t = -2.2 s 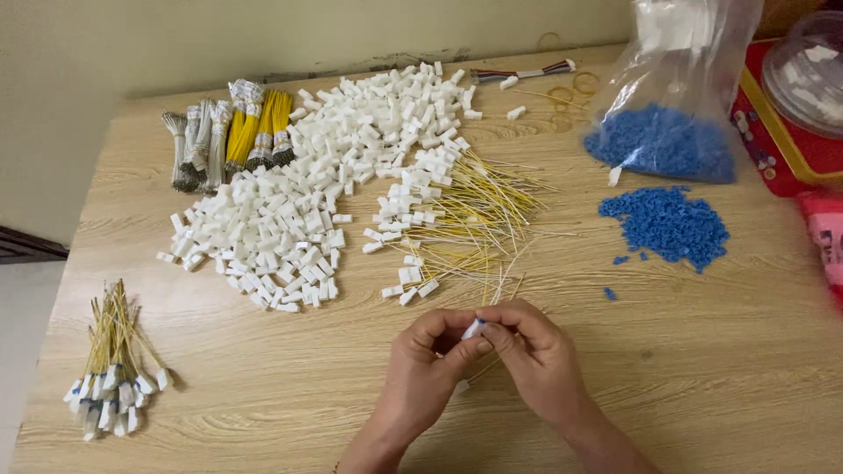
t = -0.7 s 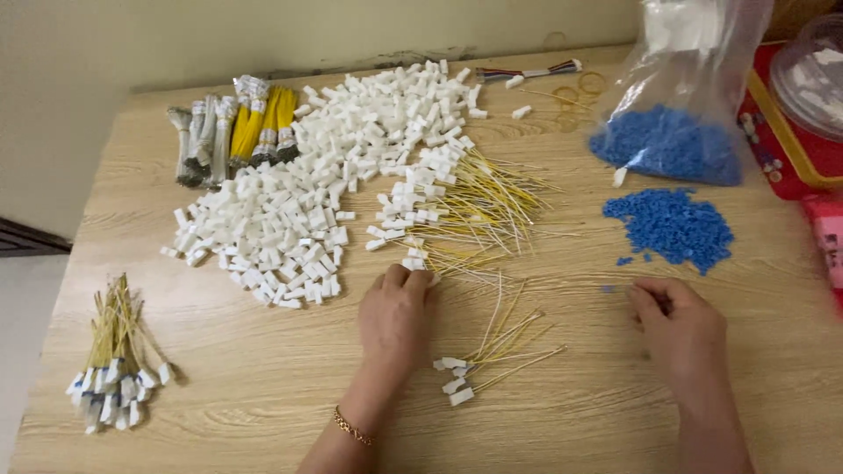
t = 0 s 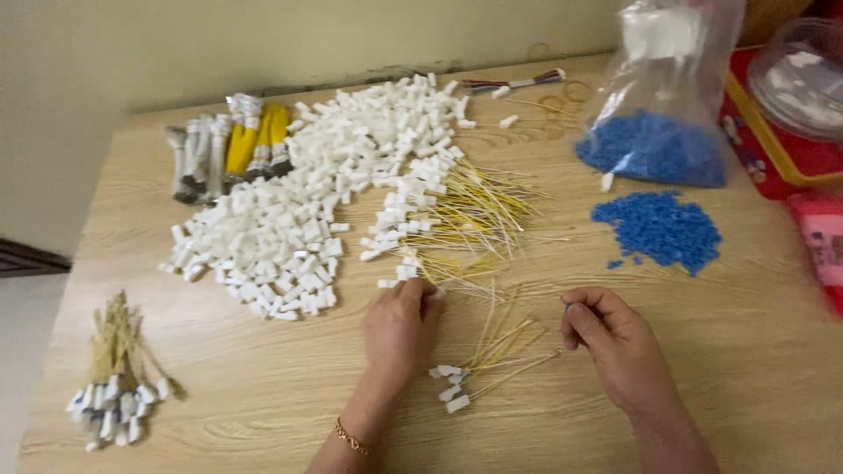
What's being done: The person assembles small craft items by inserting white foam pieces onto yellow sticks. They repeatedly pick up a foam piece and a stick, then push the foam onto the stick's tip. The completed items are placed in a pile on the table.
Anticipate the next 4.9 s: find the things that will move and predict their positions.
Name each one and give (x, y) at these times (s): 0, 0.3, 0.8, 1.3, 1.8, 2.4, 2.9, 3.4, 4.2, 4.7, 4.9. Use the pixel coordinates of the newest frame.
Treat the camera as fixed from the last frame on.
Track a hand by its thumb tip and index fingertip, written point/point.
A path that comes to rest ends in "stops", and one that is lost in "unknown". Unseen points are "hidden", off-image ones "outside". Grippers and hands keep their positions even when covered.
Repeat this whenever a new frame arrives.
white connector with yellow and white wires: (439, 292) (464, 316) (481, 328) (483, 330) (462, 351) (439, 361) (439, 361) (439, 361) hidden hidden hidden
white connector with yellow and white wires: hidden hidden hidden hidden hidden (381, 267) (400, 259) (399, 260) (479, 324) (485, 320) (486, 325)
small blue plastic clip: (566, 304) (520, 325) (486, 320) (483, 323) hidden hidden hidden hidden hidden hidden hidden
small blue plastic clip: hidden (594, 301) (594, 301) (594, 301) (593, 305) (591, 309) (589, 302) (563, 304) (491, 320) stops
left hand: (438, 297)/(428, 294) (457, 325)/(461, 302) (469, 329)/(490, 317) (485, 344)/(494, 327) (456, 359)/(468, 339) (375, 284)/(371, 262) (398, 265)/(391, 260) (395, 273)/(394, 253) (491, 336)/(484, 319) (492, 334)/(485, 318) (500, 336)/(495, 319)
right hand: (578, 311)/(565, 306) (532, 325)/(527, 324) (497, 331)/(490, 317) (496, 340)/(484, 316) (580, 313)/(583, 292) (596, 313)/(605, 306) (587, 310)/(592, 294) (562, 317)/(563, 297) (497, 330)/(490, 320) (501, 328)/(489, 304) (502, 324)/(492, 310)

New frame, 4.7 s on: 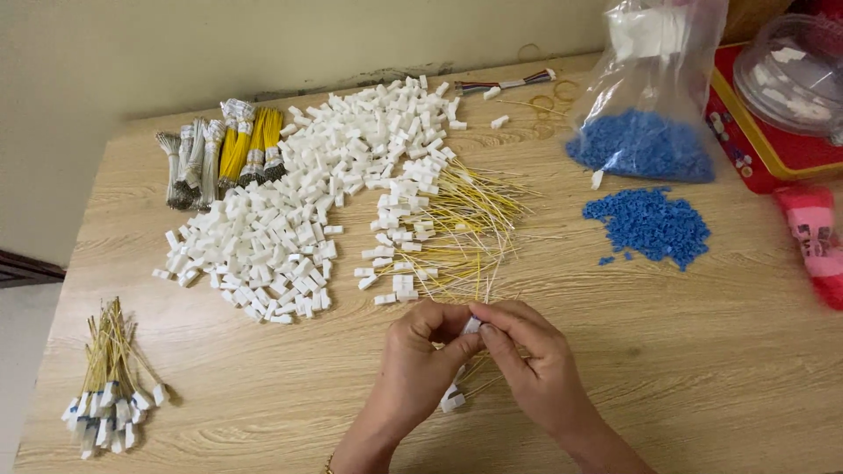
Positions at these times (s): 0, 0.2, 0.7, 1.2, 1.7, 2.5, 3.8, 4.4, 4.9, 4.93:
white connector with yellow and white wires: (473, 325) (474, 330) (468, 330) (434, 348) (430, 357) (430, 357) hidden hidden hidden hidden
white connector with yellow and white wires: hidden hidden hidden hidden (379, 261) (422, 298) (456, 343) (421, 353) stops
small blue plastic clip: (606, 259) (606, 259) (606, 259) (606, 259) (592, 262) (583, 287) (463, 342) hidden hidden hidden
small blue plastic clip: hidden hidden hidden hidden hidden hidden (615, 269) (598, 271) (579, 276) (577, 279)
left hand: (479, 338)/(471, 323) (486, 341)/(480, 323) (474, 340)/(471, 324) (442, 355)/(441, 335) (368, 271)/(368, 259) (427, 313)/(428, 278) (459, 355)/(463, 332) (365, 257)/(368, 246) (372, 260)/(381, 249) (373, 261)/(380, 250)
right hand: (486, 332)/(475, 309) (488, 328)/(479, 314) (486, 347)/(472, 324) (565, 290)/(562, 272) (601, 269)/(602, 261) (583, 296)/(585, 284) (536, 306)/(535, 288) (602, 273)/(608, 269) (589, 283)/(582, 271) (585, 285)/(578, 273)

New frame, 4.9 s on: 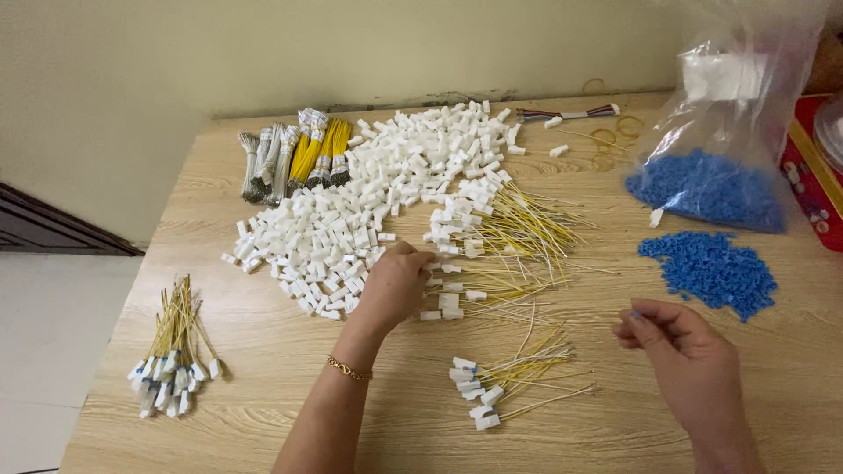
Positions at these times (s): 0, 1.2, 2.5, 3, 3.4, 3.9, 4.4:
white connector with yellow and white wires: (432, 266) (511, 330) (515, 348) (463, 369) (463, 369) hidden hidden
white connector with yellow and white wires: hidden hidden hidden hidden (456, 293) (492, 320) (517, 342)
small blue plastic clip: (634, 312) (519, 324) (523, 347) hidden hidden hidden hidden
small blue plastic clip: hidden hidden hidden hidden (656, 300) (555, 337) (527, 338)
left hand: (425, 268)/(433, 259) (523, 344)/(524, 322) (513, 362)/(518, 337) (480, 362)/(480, 343) (459, 306)/(454, 289) (497, 330)/(496, 312) (529, 357)/(522, 337)
right hand: (641, 320)/(635, 307) (525, 336)/(520, 323) (564, 340)/(556, 314) (675, 303)/(688, 300) (660, 301)/(671, 300) (561, 348)/(557, 341) (536, 347)/(531, 338)

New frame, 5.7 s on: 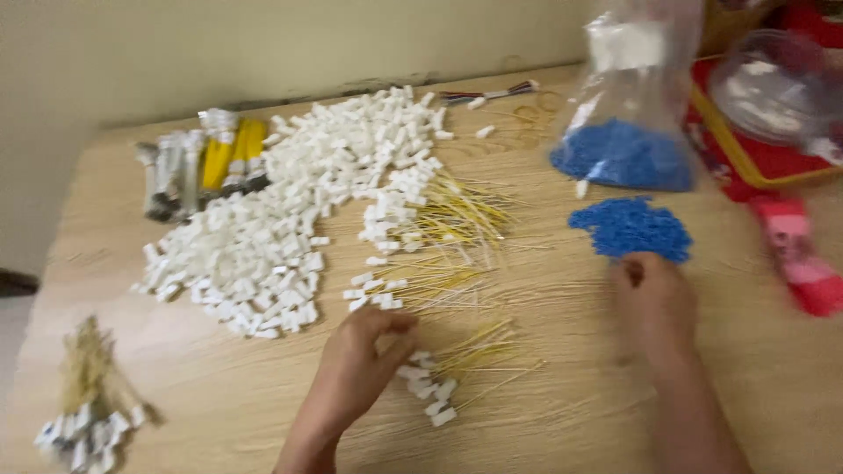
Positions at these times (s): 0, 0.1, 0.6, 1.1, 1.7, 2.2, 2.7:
white connector with yellow and white wires: hidden hidden (373, 269) (407, 302) (443, 324) (453, 331) (462, 337)
small blue plastic clip: hidden hidden (584, 273) (493, 322) (468, 325) stops
left hand: (419, 348)/(410, 326) (386, 306)/(384, 288) (366, 274)/(367, 261) (408, 315)/(409, 304) (453, 336)/(451, 313) (464, 342)/(459, 319) (480, 348)/(473, 326)
right hand: (619, 267)/(628, 262) (602, 265)/(618, 265) (586, 279)/(584, 268) (502, 328)/(496, 322) (477, 333)/(470, 325) stops

